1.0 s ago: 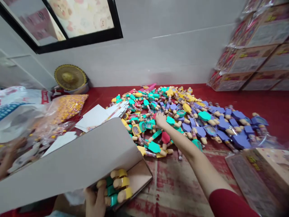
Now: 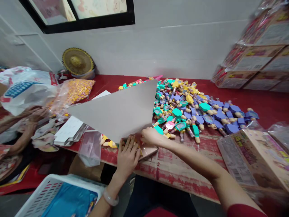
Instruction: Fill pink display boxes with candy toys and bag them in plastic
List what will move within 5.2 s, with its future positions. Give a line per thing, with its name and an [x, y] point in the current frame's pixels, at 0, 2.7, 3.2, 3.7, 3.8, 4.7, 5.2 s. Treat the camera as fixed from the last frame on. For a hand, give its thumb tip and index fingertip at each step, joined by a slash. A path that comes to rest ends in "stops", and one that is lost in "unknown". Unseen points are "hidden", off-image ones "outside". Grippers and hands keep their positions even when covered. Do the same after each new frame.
pink display box: [129, 130] hidden [134, 126] [135, 122] [136, 119] [132, 124] [137, 124]
purple candy toy: hidden hidden hidden [191, 111] [195, 111] [166, 150] [181, 176]
small clear candy tube: hidden hidden hidden hidden hidden [146, 163] [161, 176]
right hand: [143, 137]/[144, 136] [147, 140]/[147, 129] [195, 136]/[198, 132] [190, 113]/[194, 114] [192, 114]/[196, 116] [169, 157]/[167, 153] [186, 188]/[181, 177]

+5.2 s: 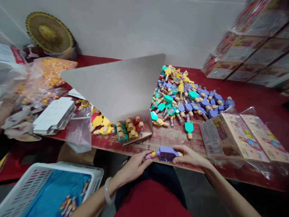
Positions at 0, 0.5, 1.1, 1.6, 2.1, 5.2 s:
pink display box: [126, 108] [126, 108] [126, 108] [125, 105] [123, 103] hidden
purple candy toy: [168, 154] [171, 172] [171, 177] [148, 136] hidden hidden
small clear candy tube: [151, 156] [154, 171] [156, 177] hidden hidden hidden
left hand: [151, 160]/[153, 152] [156, 171]/[151, 181] [159, 185]/[156, 181] [140, 130]/[143, 122] [136, 126]/[141, 122] unknown
right hand: [171, 162]/[168, 154] [177, 176]/[167, 165] [174, 177]/[177, 183] [152, 134]/[152, 137] [139, 133]/[137, 132] [131, 83]/[126, 78]

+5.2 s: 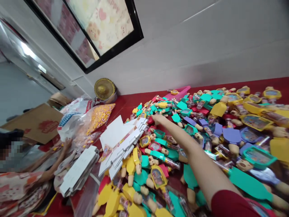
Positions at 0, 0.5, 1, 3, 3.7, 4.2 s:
red candy toy: [151, 121] [153, 121] [182, 130] outside outside hidden
right hand: [157, 124]/[151, 116] [160, 128]/[157, 123] [197, 142]/[198, 138] outside unknown

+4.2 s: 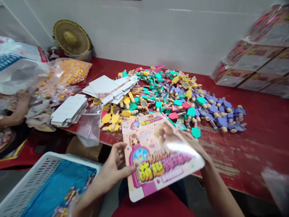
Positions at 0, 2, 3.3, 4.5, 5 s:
pink display box: [160, 154] [180, 138] [168, 131] [168, 131] [170, 139]
clear plastic bag: hidden [82, 131] [89, 105] hidden hidden
right hand: [175, 139]/[169, 141] [150, 139]/[142, 129] [118, 91]/[106, 81] unknown

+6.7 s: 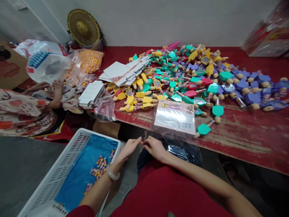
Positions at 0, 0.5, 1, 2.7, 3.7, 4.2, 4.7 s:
clear plastic bag: [174, 130] [173, 131] outside outside outside outside hidden
bunch of flat box blanks: [126, 71] [126, 71] [126, 71] [127, 69] [126, 46] [161, 54] [159, 53]
left hand: [142, 137]/[145, 145] [146, 140]/[143, 146] [141, 135]/[149, 133] [136, 69]/[133, 67] [120, 43]/[117, 43] [154, 58]/[161, 53] [133, 63]/[140, 57]
right hand: [145, 145]/[144, 145] [148, 151]/[148, 154] [230, 166]/[213, 152] unknown

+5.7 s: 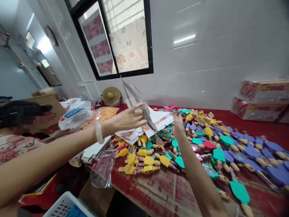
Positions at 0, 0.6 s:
bunch of flat box blanks: [138, 107] [150, 135]
left hand: [138, 118]/[143, 124] [152, 154]/[155, 138]
right hand: [174, 111]/[174, 109] [179, 132]/[174, 132]

